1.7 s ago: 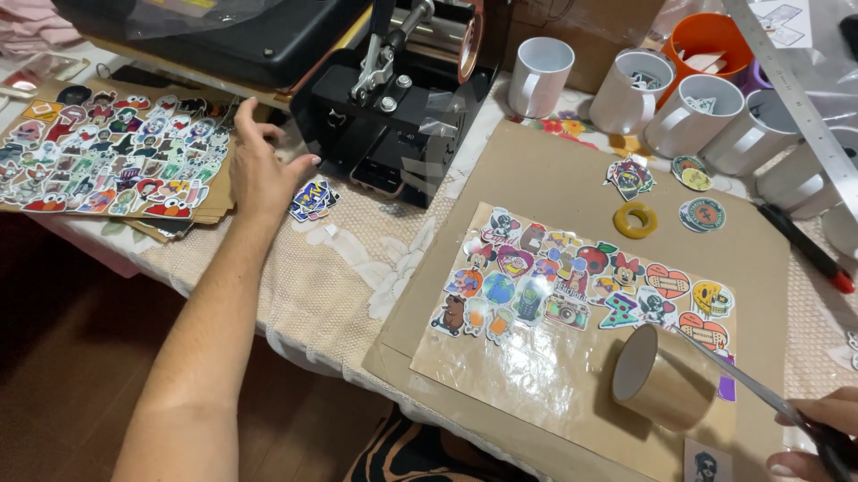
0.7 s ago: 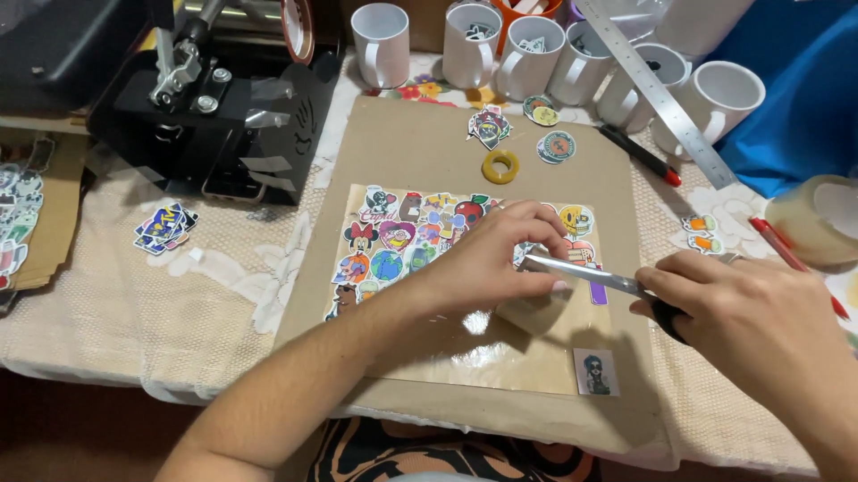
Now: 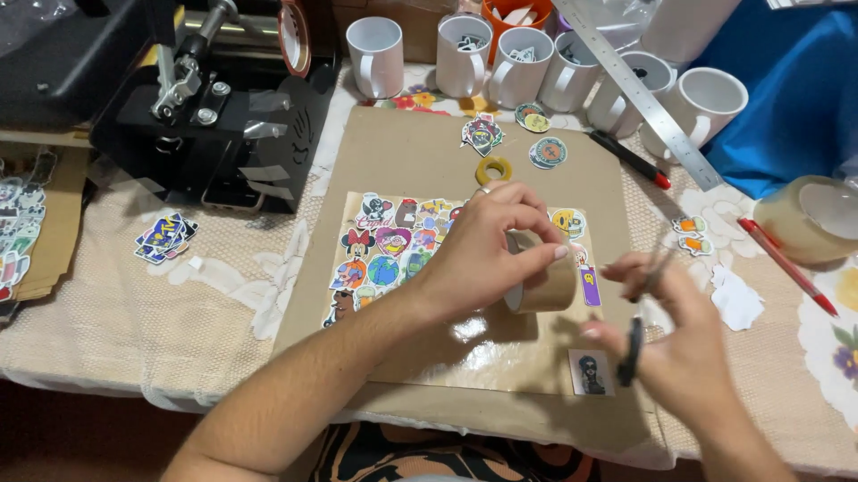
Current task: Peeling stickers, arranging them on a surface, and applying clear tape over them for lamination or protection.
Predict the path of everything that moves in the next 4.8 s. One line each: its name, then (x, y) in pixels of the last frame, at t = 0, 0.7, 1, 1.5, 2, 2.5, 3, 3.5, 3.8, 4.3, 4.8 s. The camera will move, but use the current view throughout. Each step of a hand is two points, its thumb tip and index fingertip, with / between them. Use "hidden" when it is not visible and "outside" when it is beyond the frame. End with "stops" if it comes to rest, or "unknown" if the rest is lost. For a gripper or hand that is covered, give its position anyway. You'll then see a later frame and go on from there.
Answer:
black-handled scissors: (639, 311) (579, 307) (573, 321) (644, 308) (626, 296) (614, 293) (617, 286) (639, 263) (623, 297) (592, 290) (590, 290)
thin roll of clear tape with brown core: (542, 274) (527, 311) (510, 307) (507, 307) (506, 306) (506, 307) (508, 304) (510, 301) (507, 301) stops
narrow strip of clear tape: hidden hidden hidden hidden hidden hidden (565, 178) (548, 161) (552, 165) (549, 168) (522, 139)
left hand: (565, 250)/(561, 250) (569, 257)/(561, 264) (554, 254)/(542, 253) (549, 251)/(541, 251) (554, 254)/(547, 252) (553, 252)/(544, 252) (535, 263)/(564, 174) (534, 262)/(544, 165) (537, 260)/(550, 167) (531, 259)/(547, 167) (519, 262)/(515, 148)
right hand: (584, 322)/(615, 277) (528, 304)/(563, 305) (514, 341)/(557, 323) (643, 383)/(646, 330) (620, 355)/(625, 304) (622, 351)/(614, 299) (625, 335)/(625, 284) (628, 307)/(648, 262) (625, 353)/(630, 302) (593, 343)/(594, 299) (594, 335)/(590, 293)

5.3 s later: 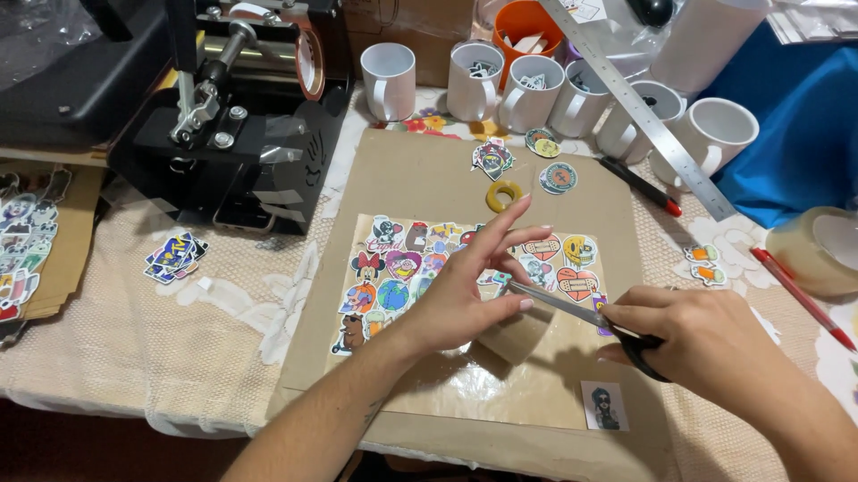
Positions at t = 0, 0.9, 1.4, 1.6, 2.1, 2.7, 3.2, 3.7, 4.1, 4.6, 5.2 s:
black-handled scissors: (598, 320) (640, 303) stops
thin roll of clear tape with brown core: (516, 327) (524, 321) (515, 319) (515, 319) (513, 321) (513, 319) (518, 319) (518, 314) (527, 323) (647, 235) (628, 226)
narrow strip of clear tape: (530, 191) (502, 178) (487, 177) (486, 176) (483, 177) (478, 176) (480, 176) (469, 177) (446, 168) (445, 161) (442, 159)
narrow strip of clear tape: (555, 228) (543, 209) (526, 208) (525, 206) (523, 212) (524, 214) (531, 220) (512, 201) (513, 183) (531, 224) (518, 215)
left hand: (526, 302)/(526, 197) (527, 298)/(503, 190) (522, 292)/(488, 188) (520, 291)/(486, 187) (516, 294)/(484, 188) (517, 297)/(479, 190) (519, 299)/(483, 192) (517, 294)/(474, 191) (534, 321)/(446, 182) (492, 301)/(444, 173) (498, 303)/(441, 173)
right hand: (603, 348)/(605, 323) (587, 317)/(597, 307) (552, 321)/(579, 316) (547, 313)/(570, 312) (549, 307)/(575, 294) (547, 311)/(567, 310) (552, 310)/(552, 310) (519, 339)/(514, 331) (533, 374)/(537, 362) (592, 231)/(593, 208) (541, 236)/(532, 223)

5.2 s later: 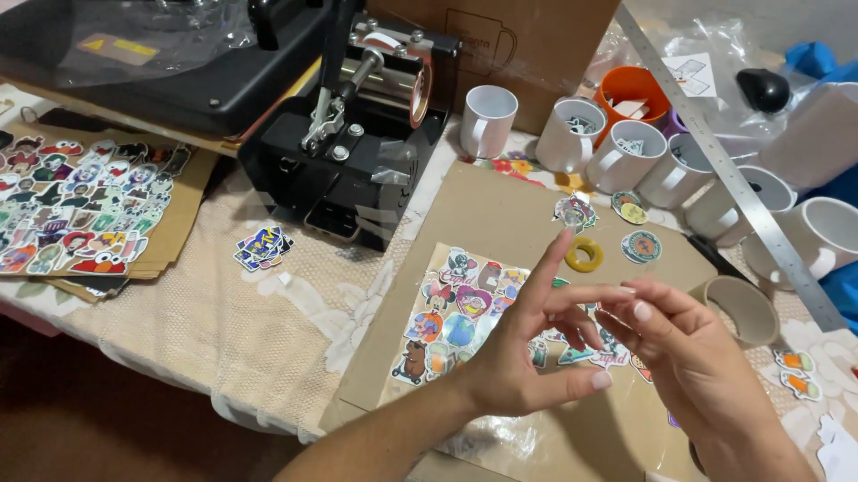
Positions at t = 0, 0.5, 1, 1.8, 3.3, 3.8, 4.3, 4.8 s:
narrow strip of clear tape: (568, 222) (311, 277) hidden hidden hidden hidden (584, 403) (608, 413)
narrow strip of clear tape: (633, 292) (467, 143) (403, 127) (402, 131) (407, 139) hidden hidden hidden
left hand: (602, 379)/(563, 235) (418, 326)/(317, 288) (402, 333)/(356, 296) (384, 321)/(379, 279) (377, 321)/(403, 270) (506, 354)/(510, 348) (595, 437)/(603, 429) (526, 403)/(514, 355)
right hand: (635, 311)/(625, 295) (469, 165)/(470, 174) (411, 133)/(423, 141) (415, 126)/(425, 147) (429, 125)/(446, 145) (565, 379)/(570, 380) (621, 420)/(639, 429) (655, 417)/(665, 411)

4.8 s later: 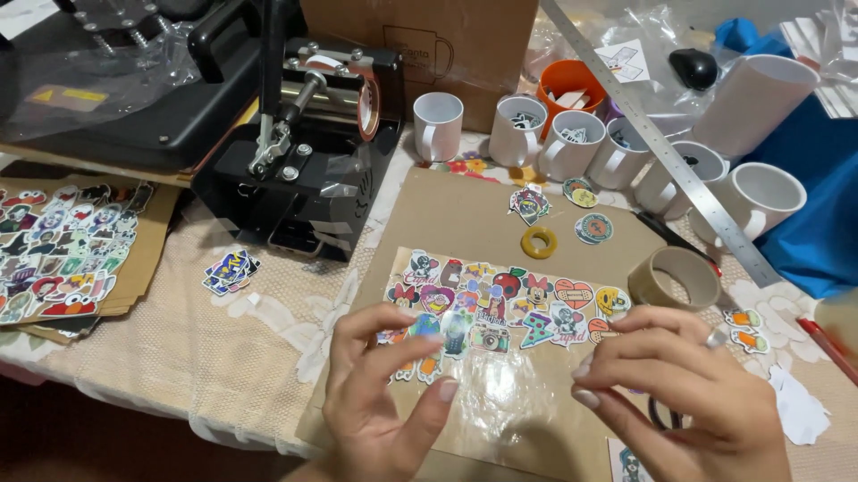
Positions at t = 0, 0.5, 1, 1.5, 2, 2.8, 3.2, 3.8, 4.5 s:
narrow strip of clear tape: (530, 385) (555, 392) (568, 390) (565, 370) (573, 376) (574, 369) (574, 371) (578, 375) (588, 375)
left hand: (451, 385)/(437, 342) (515, 384)/(532, 429) (539, 394)/(541, 413) (539, 368)/(542, 294) (542, 369)/(553, 360) (543, 369)/(556, 354) (541, 368)/(555, 356) (549, 371)/(562, 331) (544, 382)/(561, 366)
right hand: (576, 384)/(582, 378) (597, 402)/(589, 410) (600, 381)/(590, 381) (586, 397)/(611, 384) (600, 386)/(607, 388) (623, 384)/(610, 381) (609, 400)/(603, 372) (631, 400)/(611, 385) (621, 396)/(627, 379)

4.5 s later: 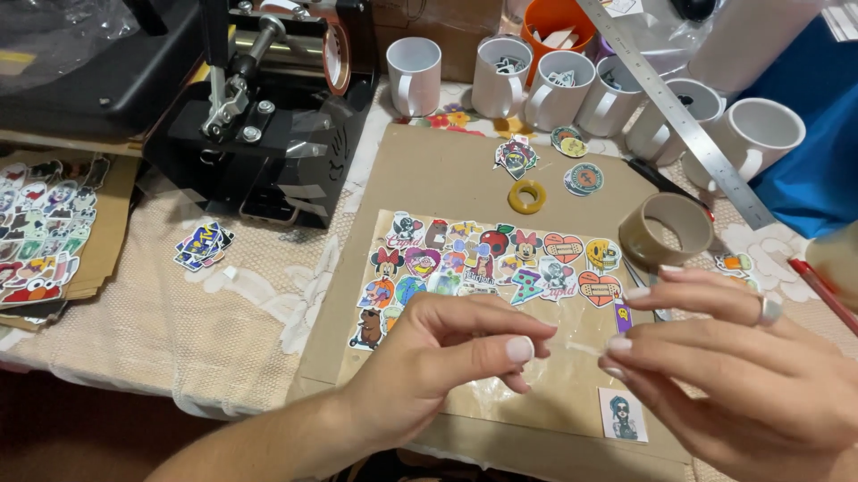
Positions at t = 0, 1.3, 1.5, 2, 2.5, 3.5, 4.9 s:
black-handled scissors: (662, 316) (662, 316) (662, 316) (662, 316) (662, 316) (681, 326) (624, 403)
narrow strip of clear tape: (576, 347) (570, 311) (569, 294) (561, 287) (576, 288) (570, 302) (567, 292)
left hand: (529, 357)/(547, 338) (563, 311)/(562, 305) (556, 288)/(559, 284) (558, 289)/(538, 231) (556, 289)/(557, 286) (559, 306)/(561, 296) (530, 308)/(556, 297)
right hand: (612, 367)/(618, 349) (581, 332)/(585, 315) (581, 314)/(588, 301) (584, 306)/(587, 304) (664, 313)/(657, 253) (690, 370)/(685, 357) (592, 444)/(582, 442)

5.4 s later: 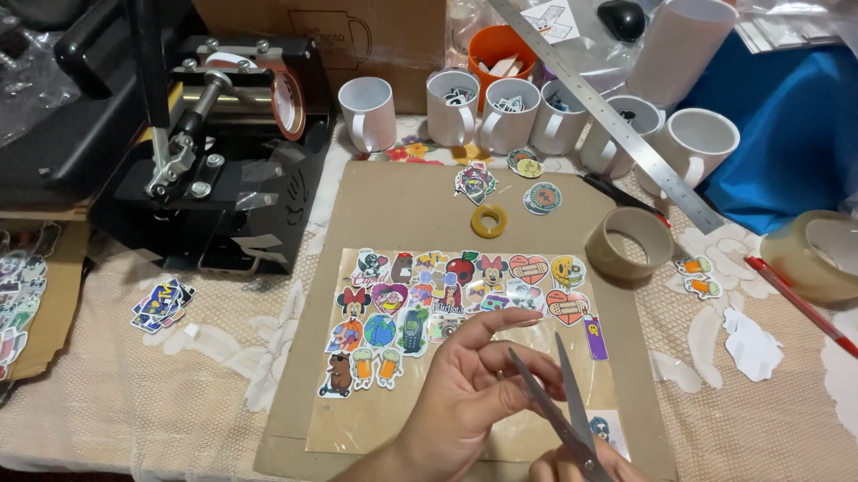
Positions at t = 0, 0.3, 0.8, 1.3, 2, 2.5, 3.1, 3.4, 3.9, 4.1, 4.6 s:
black-handled scissors: (587, 458) (608, 416) (634, 360) (624, 339) stops
narrow strip of clear tape: (543, 388) (565, 395) (545, 378) (539, 377) (533, 380) (532, 396) (529, 394) (538, 394) (537, 387) (535, 387) (510, 409)
left hand: (538, 384)/(537, 320) (554, 387)/(535, 311) (536, 382)/(492, 295) (529, 384)/(488, 301) (508, 390)/(455, 310) (508, 417)/(524, 417) (519, 420)/(508, 411) (529, 398)/(499, 304) (526, 404)/(498, 274) (528, 403)/(496, 278) (505, 421)/(480, 310)

